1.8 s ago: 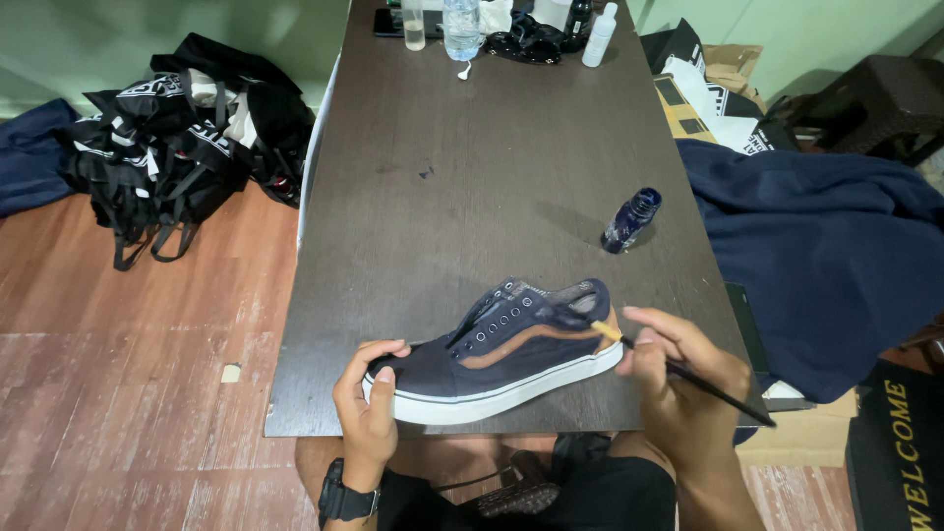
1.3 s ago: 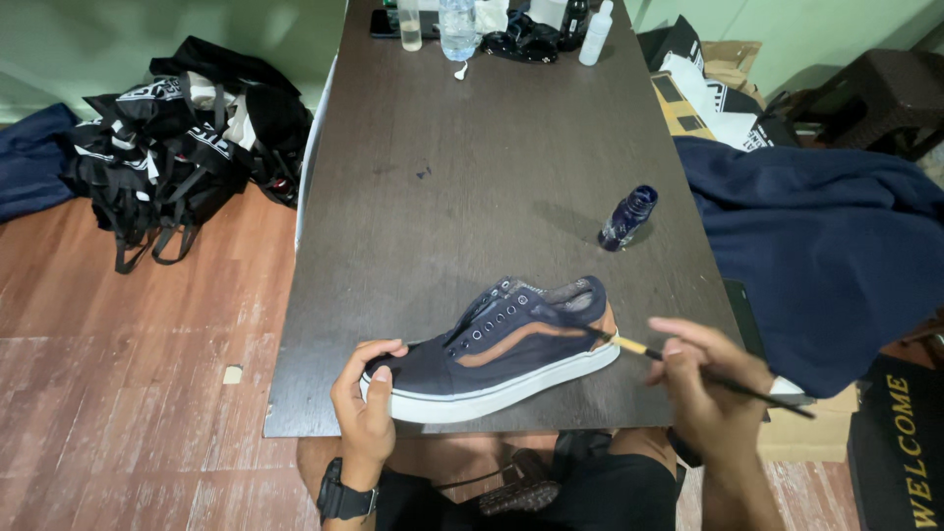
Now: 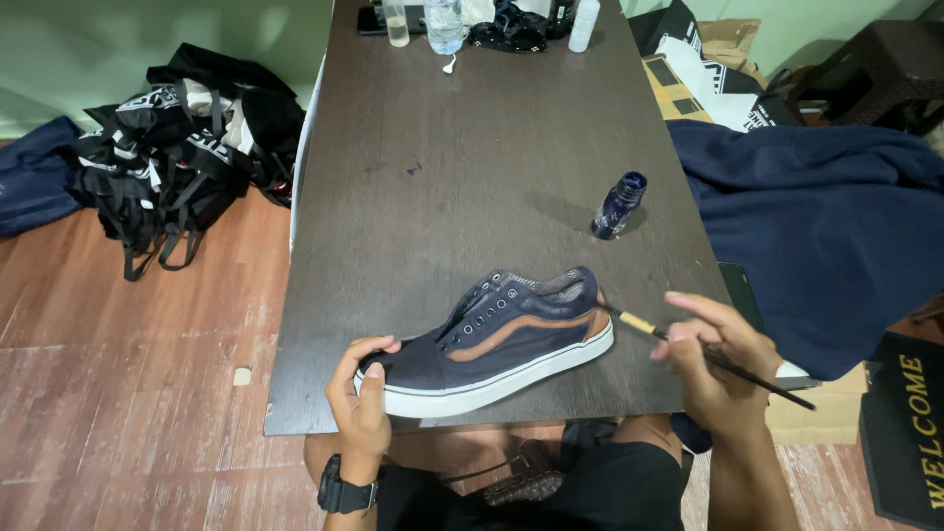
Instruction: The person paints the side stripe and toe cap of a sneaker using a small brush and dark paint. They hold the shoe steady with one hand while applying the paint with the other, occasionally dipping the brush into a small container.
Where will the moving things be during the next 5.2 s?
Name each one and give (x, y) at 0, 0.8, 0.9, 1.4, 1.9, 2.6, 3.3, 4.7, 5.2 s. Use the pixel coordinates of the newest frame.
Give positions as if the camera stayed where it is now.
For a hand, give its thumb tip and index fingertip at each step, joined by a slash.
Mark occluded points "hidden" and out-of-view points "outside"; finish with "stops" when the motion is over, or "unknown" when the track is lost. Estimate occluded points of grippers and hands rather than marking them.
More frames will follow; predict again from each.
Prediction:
navy sneaker with tan stripe: (487, 351) (481, 350) (482, 349) (496, 362) (450, 370) (456, 383) (451, 394) (460, 337) (459, 337)
thin black paintbrush: (705, 354) (710, 363) (697, 335) (664, 351) (610, 374) (580, 423) (503, 270) (672, 143) (652, 147)
left hand: (376, 364)/(393, 344) (373, 363)/(390, 343) (374, 362)/(391, 342) (379, 340)/(356, 304) (320, 330)/(315, 311) (388, 292)/(378, 252) (350, 448)/(315, 405) (381, 385)/(346, 330) (381, 382)/(350, 329)
right hand: (672, 329)/(672, 294) (700, 343)/(685, 318) (681, 322)/(677, 295) (652, 346)/(656, 318) (552, 387)/(590, 332) (546, 435)/(569, 392) (506, 263)/(482, 248) (641, 151)/(649, 158) (638, 164)/(634, 169)

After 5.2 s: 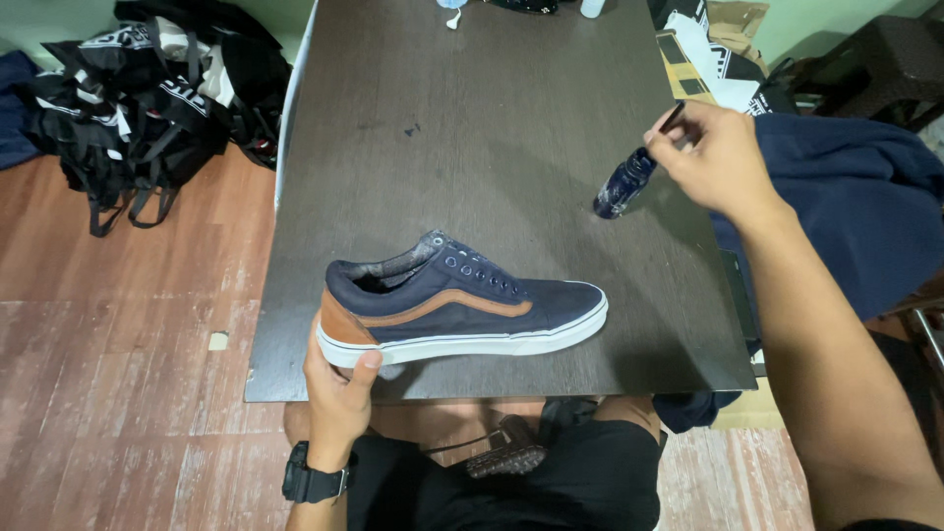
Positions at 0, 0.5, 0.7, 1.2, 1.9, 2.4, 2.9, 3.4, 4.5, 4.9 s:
thin black paintbrush: (671, 118) (827, 139) (777, 272) (571, 383) (557, 401) (566, 401) (558, 411) (529, 407) (513, 423) (508, 427)
left hand: (375, 351)/(341, 293) (386, 365)/(352, 303) (381, 355)/(358, 321) (383, 359)/(362, 321) (387, 366)/(354, 311) (386, 365)/(353, 310) (386, 367)/(340, 301) (386, 368)/(342, 302) (389, 375)/(347, 306) (388, 377)/(347, 309)
right hand: (654, 135)/(649, 141) (850, 231)/(843, 210) (853, 341)/(824, 282) (545, 370)/(537, 360) (529, 378)/(520, 372) (532, 379)/(526, 374) (524, 397)/(522, 391) (503, 395)/(496, 376) (499, 410)/(487, 396) (491, 414)/(485, 398)

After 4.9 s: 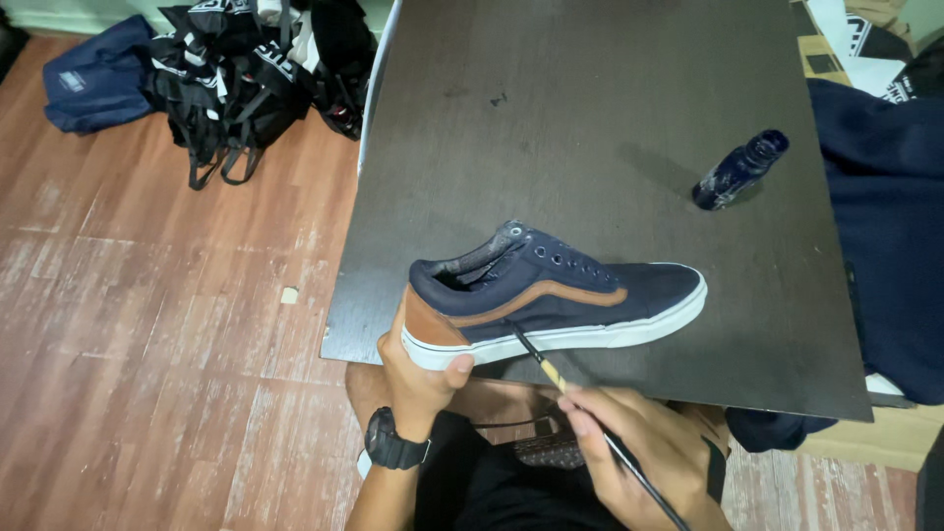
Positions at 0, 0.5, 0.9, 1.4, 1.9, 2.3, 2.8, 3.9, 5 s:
navy sneaker with tan stripe: (546, 299) (543, 291) (543, 290) (545, 292) (544, 275) (546, 296) stops
thin black paintbrush: (599, 428) (617, 425) (610, 417) (648, 416) (654, 402) (652, 406) (628, 413) (661, 418) (638, 426)
right hand: (581, 411)/(573, 393) (584, 396)/(573, 383) (582, 393)/(572, 381) (615, 390)/(606, 379) (633, 417)/(615, 392) (625, 382)/(608, 373) (603, 391)/(592, 377) (631, 392)/(616, 382) (614, 399)/(597, 386)

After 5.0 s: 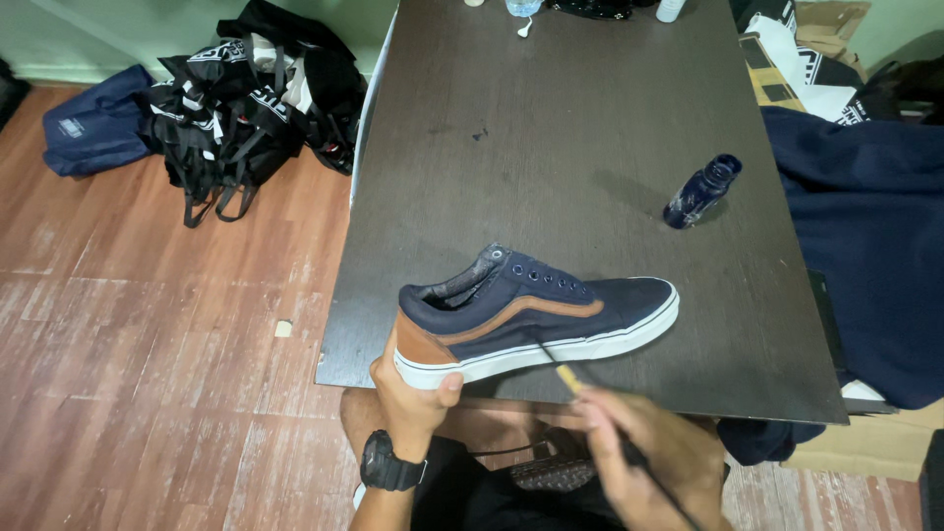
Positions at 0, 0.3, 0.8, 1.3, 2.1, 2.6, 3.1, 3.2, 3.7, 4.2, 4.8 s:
thin black paintbrush: (617, 431) (611, 425) (626, 424) (640, 421) (565, 431) (581, 425) (607, 415) (629, 411) (641, 421) (600, 418) (640, 425)
right hand: (593, 406)/(578, 394) (587, 408)/(575, 391) (599, 396)/(584, 379) (608, 395)/(593, 386) (546, 419)/(535, 398) (563, 411)/(547, 387) (590, 403)/(573, 376) (605, 388)/(586, 371) (610, 390)/(589, 379) (578, 397)/(559, 382) (607, 396)/(586, 387)

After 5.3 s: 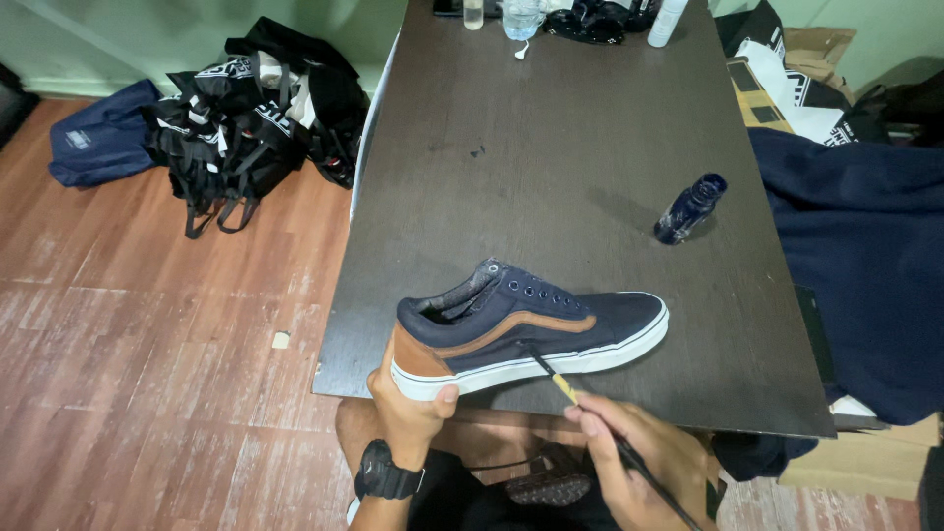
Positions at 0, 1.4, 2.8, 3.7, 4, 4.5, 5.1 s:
thin black paintbrush: (612, 437) (619, 436) (818, 136) (777, 155) outside (712, 380) (684, 382)
right hand: (600, 436)/(578, 401) (597, 415)/(579, 397) (762, 146)/(762, 165) (773, 140)/(774, 143) outside (697, 384)/(694, 370) (648, 372)/(639, 364)

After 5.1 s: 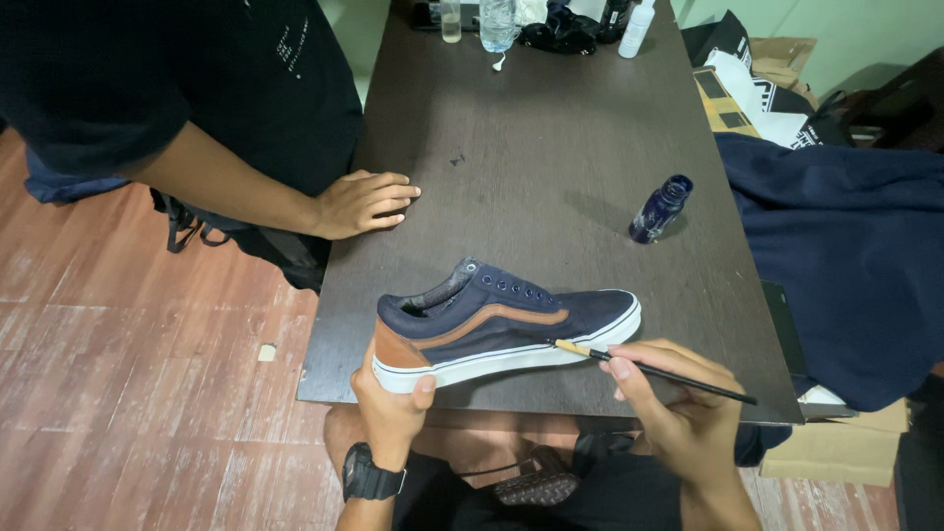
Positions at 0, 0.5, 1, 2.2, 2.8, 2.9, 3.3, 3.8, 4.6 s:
navy sneaker with tan stripe: (501, 327) (501, 331) (503, 326) (559, 331) (555, 328) stops
thin black paintbrush: (649, 370) (618, 389) (630, 392) (676, 384) (697, 409) (689, 408) (674, 402) (646, 419) (651, 420)
left hand: (432, 375)/(402, 329) (433, 376)/(401, 329) (433, 374)/(396, 323) (507, 385)/(449, 317) (501, 384)/(460, 341) (499, 380)/(464, 343) (500, 377)/(467, 347) stops
right hand: (616, 362)/(608, 355) (600, 384)/(595, 374) (607, 384)/(600, 373) (671, 386)/(680, 361) (632, 378)/(630, 373) (623, 376)/(620, 371) (610, 363)/(606, 357) (583, 375)/(575, 368) (595, 370)/(584, 364)

